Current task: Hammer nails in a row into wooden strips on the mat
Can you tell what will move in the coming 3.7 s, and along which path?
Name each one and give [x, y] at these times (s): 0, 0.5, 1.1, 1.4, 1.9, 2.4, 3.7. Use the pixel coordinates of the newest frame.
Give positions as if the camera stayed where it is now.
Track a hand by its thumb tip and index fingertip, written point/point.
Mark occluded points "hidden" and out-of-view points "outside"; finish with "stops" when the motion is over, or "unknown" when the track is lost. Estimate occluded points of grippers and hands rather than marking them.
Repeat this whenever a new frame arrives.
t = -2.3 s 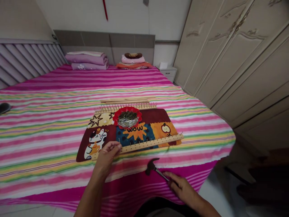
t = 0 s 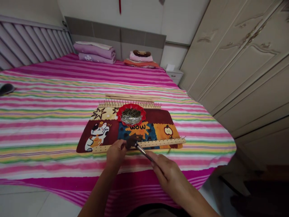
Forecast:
claw hammer: [140, 149] [156, 172] [156, 171] [156, 171] [156, 172] [156, 172] [144, 168]
small steel nail: hidden hidden hidden [123, 115] [123, 142] [123, 143] [124, 144]
left hand: [126, 145]/[127, 145] [123, 127]/[125, 127] [125, 119]/[126, 121] [123, 117]/[124, 114] [124, 141]/[120, 141] [123, 142]/[121, 142] [123, 145]/[123, 145]
right hand: [154, 164]/[145, 151] [166, 183]/[159, 176] [166, 182]/[159, 175] [166, 182]/[159, 175] [166, 183]/[159, 174] [166, 184]/[159, 174] [160, 179]/[148, 166]

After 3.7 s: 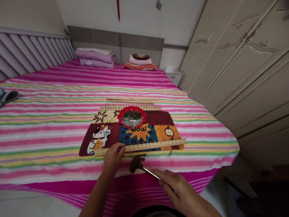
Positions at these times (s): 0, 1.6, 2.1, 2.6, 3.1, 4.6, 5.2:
claw hammer: [145, 170] [159, 174] [159, 174] [160, 175] [160, 175] [147, 173] [129, 146]
small steel nail: hidden [124, 118] [117, 146] [117, 146] [116, 146] [121, 146] [120, 148]
left hand: [124, 147]/[124, 147] [123, 119]/[123, 120] [117, 146]/[113, 143] [116, 147]/[114, 143] [115, 146]/[113, 144] [119, 146]/[120, 147] [119, 147]/[121, 149]
right hand: [162, 181]/[149, 168] [168, 185]/[161, 177] [168, 184]/[162, 177] [169, 185]/[163, 177] [169, 185]/[163, 177] [159, 186]/[150, 173] [140, 156]/[132, 145]

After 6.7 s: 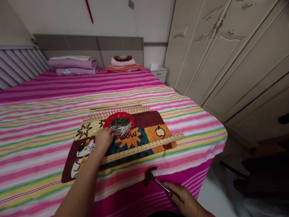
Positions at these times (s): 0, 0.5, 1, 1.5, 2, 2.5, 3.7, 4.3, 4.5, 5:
claw hammer: [156, 181] [156, 180] [155, 180] [155, 181] [156, 182] [151, 186] [154, 186] [154, 182] stops
small steel nail: hidden hidden [109, 126] [108, 141] [113, 154] [115, 154] hidden hidden hidden hidden
small steel nail: hidden hidden hidden hidden hidden hidden hidden hidden [110, 131] [106, 154]
left hand: [113, 133]/[114, 132] [114, 132]/[115, 134] [109, 126]/[108, 127] [107, 142]/[104, 139] [113, 152]/[110, 151] [114, 154]/[113, 153] [107, 144]/[109, 142] [113, 131]/[114, 131] [110, 131]/[110, 131] [104, 154]/[104, 152]
right hand: [168, 192]/[160, 183] [167, 191]/[159, 183] [166, 191]/[159, 183] [166, 192]/[159, 183] [167, 193]/[159, 183] [164, 198]/[155, 188] [166, 196]/[157, 189] [166, 191]/[157, 187] stops

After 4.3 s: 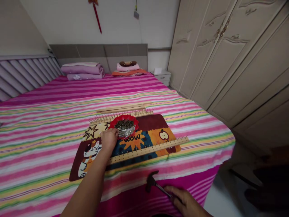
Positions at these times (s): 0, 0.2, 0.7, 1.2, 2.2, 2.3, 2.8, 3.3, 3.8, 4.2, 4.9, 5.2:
claw hammer: [158, 186] [158, 186] [158, 187] [158, 187] [126, 160] [129, 166] [156, 183] [156, 183] [156, 184] [156, 184] [150, 186] [126, 164]
small steel nail: hidden [115, 133] [111, 155] [114, 156] [115, 157] [116, 157] hidden hidden hidden hidden hidden hidden
small steel nail: hidden hidden hidden hidden hidden hidden hidden hidden [103, 147] [108, 158] [110, 158] [111, 159]
left hand: [118, 132]/[119, 133] [115, 133]/[115, 133] [110, 155]/[110, 153] [113, 155]/[113, 154] [114, 158]/[116, 157] [114, 158]/[116, 157] [117, 135]/[118, 134] [119, 134]/[119, 136] [103, 146]/[102, 145] [107, 156]/[106, 156] [109, 159]/[109, 158] [110, 159]/[111, 159]
right hand: [169, 195]/[161, 191] [170, 195]/[161, 190] [168, 196]/[161, 188] [169, 196]/[162, 188] [140, 171]/[129, 160] [145, 177]/[133, 166] [168, 194]/[160, 188] [170, 195]/[159, 187] [167, 193]/[159, 186] [168, 195]/[160, 186] [162, 198]/[155, 189] [140, 177]/[130, 165]

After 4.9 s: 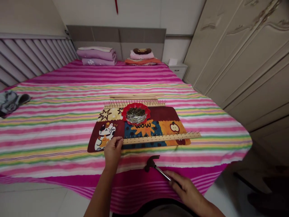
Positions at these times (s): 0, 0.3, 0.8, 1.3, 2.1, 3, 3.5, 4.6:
claw hammer: [158, 169] [140, 145] [137, 147] [165, 169] [164, 168] [164, 169] [164, 169] [126, 137]
left hand: [122, 139]/[122, 139] [123, 140]/[123, 140] [122, 140]/[123, 140] [128, 124]/[129, 122] [135, 116]/[135, 117] [114, 139]/[113, 137] [118, 137]/[116, 135] [118, 140]/[120, 141]
right hand: [169, 180]/[162, 171] [153, 158]/[144, 147] [149, 157]/[139, 146] [175, 178]/[167, 172] [174, 178]/[167, 171] [173, 178]/[167, 171] [174, 179]/[167, 171] [135, 145]/[128, 137]

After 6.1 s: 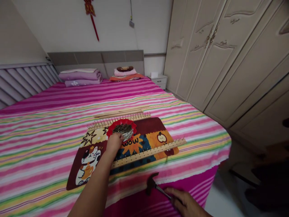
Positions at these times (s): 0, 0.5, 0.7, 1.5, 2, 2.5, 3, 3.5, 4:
claw hammer: [158, 188] [158, 188] [158, 189] [158, 189] [158, 189] [158, 190] [151, 193] [105, 165] [112, 179]
small steel nail: hidden [117, 134] [112, 134] [101, 151] [93, 163] [97, 167] [100, 167] stops
left hand: [122, 137]/[122, 139] [116, 135]/[116, 137] [111, 134]/[111, 135] [95, 160]/[97, 160] [93, 163]/[92, 163] [98, 166]/[97, 166] [99, 168]/[99, 168] stops
right hand: [170, 199]/[162, 194] [170, 199]/[161, 192] [170, 199]/[161, 192] [169, 200]/[162, 192] [168, 199]/[162, 190] [168, 200]/[161, 191] [163, 206]/[156, 195] [118, 173]/[109, 164] [127, 189]/[116, 180]

